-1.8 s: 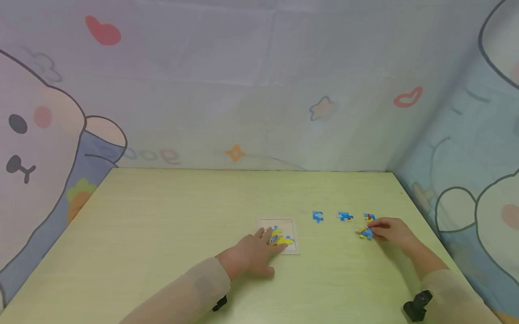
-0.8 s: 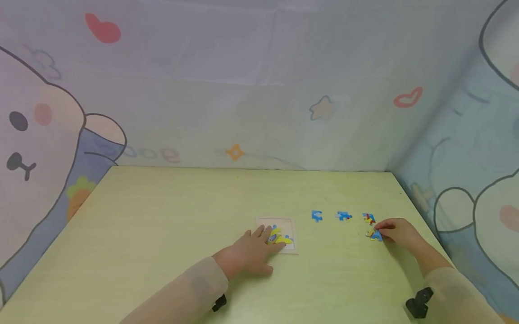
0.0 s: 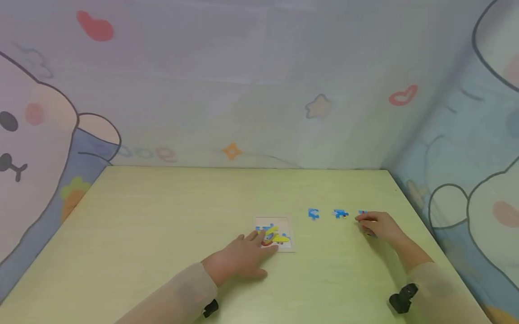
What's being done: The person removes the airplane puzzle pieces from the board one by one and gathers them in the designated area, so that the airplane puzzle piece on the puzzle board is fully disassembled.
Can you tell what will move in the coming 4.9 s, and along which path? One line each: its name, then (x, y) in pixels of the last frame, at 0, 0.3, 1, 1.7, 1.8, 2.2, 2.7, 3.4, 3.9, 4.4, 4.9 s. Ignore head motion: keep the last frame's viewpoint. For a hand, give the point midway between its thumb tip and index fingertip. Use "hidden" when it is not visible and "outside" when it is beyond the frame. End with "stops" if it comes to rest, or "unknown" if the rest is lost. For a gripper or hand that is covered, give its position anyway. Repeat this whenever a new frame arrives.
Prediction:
yellow puzzle piece with blue tabs: (272, 232) (272, 232) (272, 232) (272, 232) (273, 231) (273, 231) (284, 227) (305, 232) (317, 233) (326, 231) (335, 231)
right hand: (350, 218) (322, 216) (276, 222) (273, 223) (273, 223) (274, 222) (284, 220) (305, 223) (315, 224) (324, 223) (332, 223)

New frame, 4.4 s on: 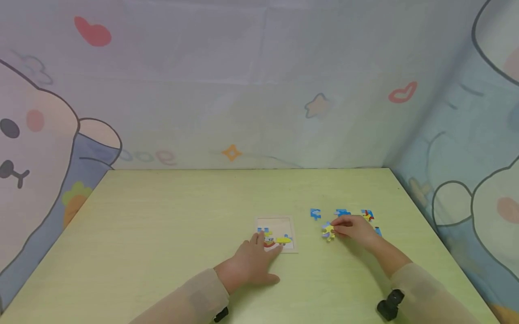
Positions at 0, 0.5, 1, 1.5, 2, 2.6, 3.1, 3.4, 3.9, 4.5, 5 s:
yellow puzzle piece with blue tabs: (328, 231) (337, 231) (344, 231) (348, 230) stops
right hand: (326, 223) (334, 223) (341, 223) (343, 224) (345, 222) (345, 221) (324, 222) (313, 224) (291, 222) (268, 226) (267, 227)

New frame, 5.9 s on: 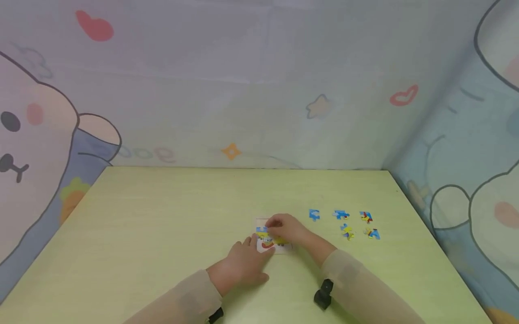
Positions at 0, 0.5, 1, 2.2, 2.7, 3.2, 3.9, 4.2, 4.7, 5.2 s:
blue puzzle piece with yellow stripe: (262, 231) (263, 231) (275, 225) (307, 221) (317, 222) (320, 224) (318, 229) stops
right hand: (265, 224) (264, 222) (275, 218) (306, 214) (315, 214) (317, 215) (316, 221) (315, 220) (293, 227) (283, 234)

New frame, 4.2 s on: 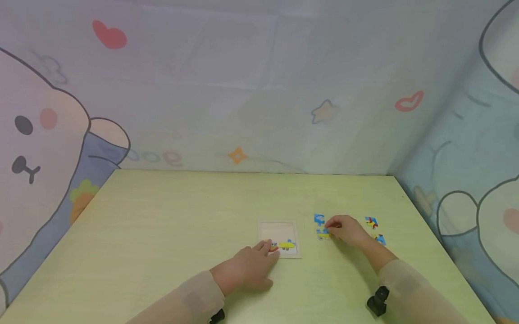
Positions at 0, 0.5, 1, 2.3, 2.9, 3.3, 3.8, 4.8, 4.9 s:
white and yellow corner puzzle piece: (290, 248) (290, 248) (290, 248) (298, 245) (312, 247) (322, 249) (333, 250) (365, 253) (367, 253)
right hand: (320, 225) (298, 231) (288, 238) (294, 231) (306, 234) (317, 235) (328, 236) (357, 241) (359, 241)

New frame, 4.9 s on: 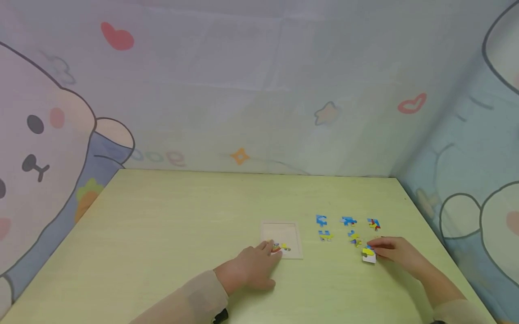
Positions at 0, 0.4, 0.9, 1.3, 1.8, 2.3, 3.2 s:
white and yellow corner puzzle piece: (369, 255) (378, 258) (390, 261) stops
right hand: (361, 243) (369, 245) (380, 249) (381, 250) (381, 249) (353, 239) (283, 242)

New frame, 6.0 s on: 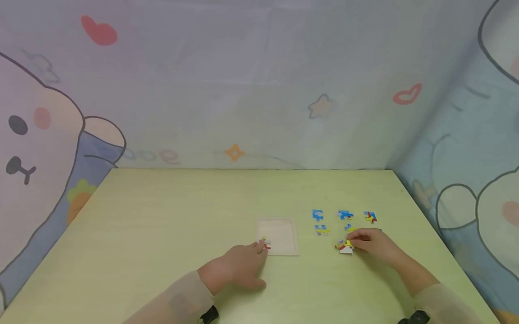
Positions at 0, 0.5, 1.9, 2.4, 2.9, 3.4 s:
white, yellow and red puzzle piece: (345, 247) (353, 249) (356, 254) stops
right hand: (340, 236) (349, 239) (331, 234) (284, 235) (269, 238) (267, 236)

